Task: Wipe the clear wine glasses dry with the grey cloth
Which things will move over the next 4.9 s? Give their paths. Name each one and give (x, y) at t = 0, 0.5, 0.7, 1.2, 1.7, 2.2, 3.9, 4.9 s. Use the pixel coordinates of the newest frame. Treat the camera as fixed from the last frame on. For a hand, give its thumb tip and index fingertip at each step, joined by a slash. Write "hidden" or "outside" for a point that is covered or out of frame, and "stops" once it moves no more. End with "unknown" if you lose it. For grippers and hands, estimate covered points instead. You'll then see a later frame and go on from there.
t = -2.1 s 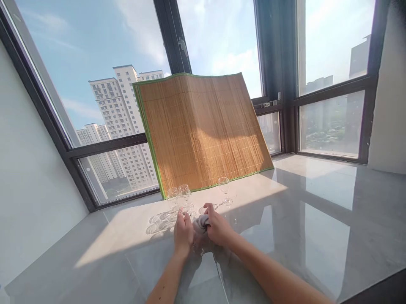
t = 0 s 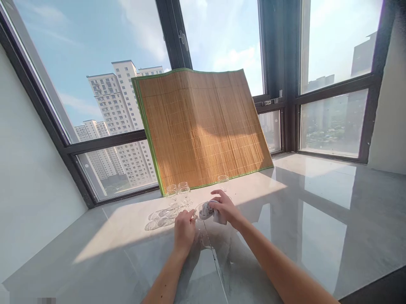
grey cloth: (211, 211) (209, 211) (211, 201) (205, 211) (205, 221) (221, 236) stops
clear wine glass: (202, 212) (201, 212) (202, 206) (184, 202) (182, 205) (196, 208) (228, 194) (227, 193)
left hand: (191, 217)/(196, 211) (191, 218)/(196, 211) (198, 213)/(199, 213) (194, 207)/(195, 210) (193, 209)/(194, 214) (198, 219)/(201, 215) (179, 213)/(171, 204) unknown
right hand: (211, 204)/(211, 195) (211, 207)/(213, 193) (215, 195)/(221, 187) (208, 207)/(211, 195) (203, 212)/(206, 198) (200, 220)/(203, 191) (222, 196)/(233, 185) (231, 204)/(231, 190)

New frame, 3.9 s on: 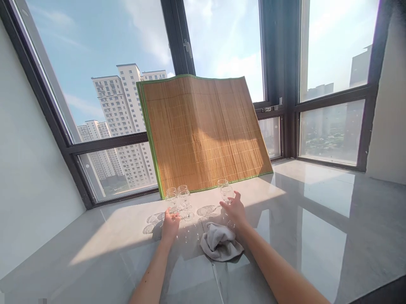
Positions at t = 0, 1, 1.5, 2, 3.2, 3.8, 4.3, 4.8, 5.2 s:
grey cloth: (221, 242) (221, 242) (221, 242) (215, 245) (211, 209) (210, 209) (212, 204) (209, 213) (210, 212)
clear wine glass: (171, 207) (178, 204) (182, 202) (190, 206) (201, 211) (199, 209) (202, 213) (201, 215) (197, 214)
right hand: (222, 201)/(233, 191) (230, 210)/(231, 196) (236, 199)/(245, 184) (218, 252)/(205, 225) (214, 213)/(212, 198) (212, 211)/(213, 196) (219, 210)/(213, 193) (214, 220)/(208, 201) (209, 211)/(208, 198)

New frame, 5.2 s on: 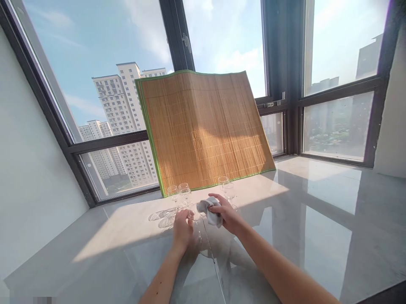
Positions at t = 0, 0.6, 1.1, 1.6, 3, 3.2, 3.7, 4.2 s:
grey cloth: (211, 210) (208, 224) (205, 225) (213, 230) (234, 240) stops
clear wine glass: (199, 212) (197, 216) (181, 205) (199, 208) (235, 204) stops
clear wine glass: (184, 198) (184, 198) (184, 198) (184, 198) (184, 198) (184, 198) (184, 198) (183, 207)
left hand: (191, 216)/(195, 218) (192, 207)/(197, 212) (189, 208)/(194, 215) (201, 217)/(203, 222) (195, 219)/(195, 212) (196, 222)/(196, 214) (196, 223)/(197, 217) (192, 220)/(195, 222)
right hand: (210, 209)/(210, 195) (207, 224)/(204, 205) (206, 223)/(204, 202) (214, 227)/(210, 206) (231, 205)/(243, 192) (231, 203)/(242, 191) (233, 203)/(244, 192) (239, 227)/(250, 210)

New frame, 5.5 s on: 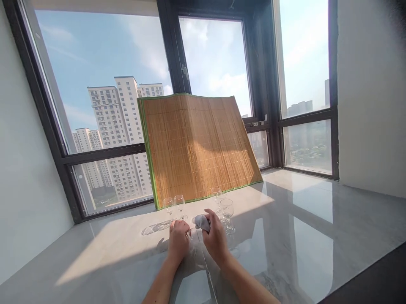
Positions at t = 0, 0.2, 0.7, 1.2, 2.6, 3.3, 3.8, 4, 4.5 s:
grey cloth: (202, 223) (205, 220) (204, 222) (203, 227) (198, 234) (209, 254) stops
clear wine glass: (192, 228) (194, 225) (193, 219) (197, 225) (190, 228) (200, 222) (204, 200) stops
left hand: (186, 230)/(190, 236) (186, 227)/(190, 229) (182, 227)/(183, 213) (181, 230)/(190, 224) (183, 216)/(188, 224) (197, 230)/(192, 215) (195, 231)/(190, 218) (195, 233)/(191, 220) (195, 234)/(194, 221)
right hand: (208, 229)/(204, 211) (208, 227)/(208, 210) (203, 225)/(207, 210) (204, 235)/(203, 218) (196, 237)/(199, 220) (198, 219)/(204, 201) (201, 207)/(197, 187) (201, 209)/(196, 190) (198, 206)/(199, 191)

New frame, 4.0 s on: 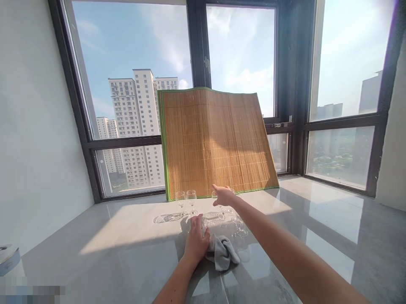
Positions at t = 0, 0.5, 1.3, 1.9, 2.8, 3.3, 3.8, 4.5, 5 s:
grey cloth: (223, 252) (223, 252) (223, 252) (223, 252) (202, 236) (202, 232) (202, 224) (210, 214) (207, 222)
clear wine glass: (180, 199) (180, 199) (180, 199) (180, 199) (180, 199) (180, 201) (185, 215) (195, 222) (199, 221)
left hand: (206, 229)/(203, 215) (206, 231)/(206, 217) (207, 231)/(207, 219) (203, 226)/(204, 218) (177, 216)/(173, 209) (183, 211)/(182, 207) (184, 225)/(179, 214) (184, 228)/(190, 221) (185, 228)/(192, 222)
right hand: (213, 207)/(209, 187) (211, 203)/(211, 188) (230, 204)/(236, 189) (229, 204)/(229, 190) (213, 251)/(201, 227) (212, 239)/(205, 214) (210, 234)/(207, 212) (215, 222)/(214, 205) (211, 232)/(206, 209)

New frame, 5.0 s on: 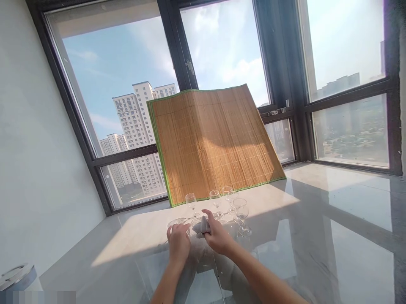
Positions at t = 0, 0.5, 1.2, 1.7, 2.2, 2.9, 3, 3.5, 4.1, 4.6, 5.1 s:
grey cloth: (205, 225) (205, 222) (204, 227) (207, 215) (200, 233) (200, 247) (200, 247) (212, 259) (212, 259) (212, 259) (204, 256)
clear wine glass: (196, 225) (198, 225) (197, 227) (196, 218) (185, 226) (177, 216) (185, 214) (203, 213) (219, 217) (220, 221) (222, 220)
left hand: (184, 234)/(192, 226) (186, 234)/(193, 225) (188, 234)/(194, 228) (191, 225)/(192, 228) (183, 217)/(185, 223) (187, 222)/(188, 225) (190, 225)/(191, 226) (206, 237)/(196, 217) (201, 244)/(207, 248) (201, 241)/(208, 243) (189, 227)/(188, 224)
right hand: (209, 235)/(203, 212) (211, 220)/(213, 205) (208, 229)/(207, 213) (210, 213)/(216, 203) (202, 237)/(203, 219) (197, 239)/(202, 217) (196, 237)/(202, 212) (203, 218)/(211, 202) (214, 212)/(222, 200) (219, 213)/(222, 199) (199, 250)/(196, 232)

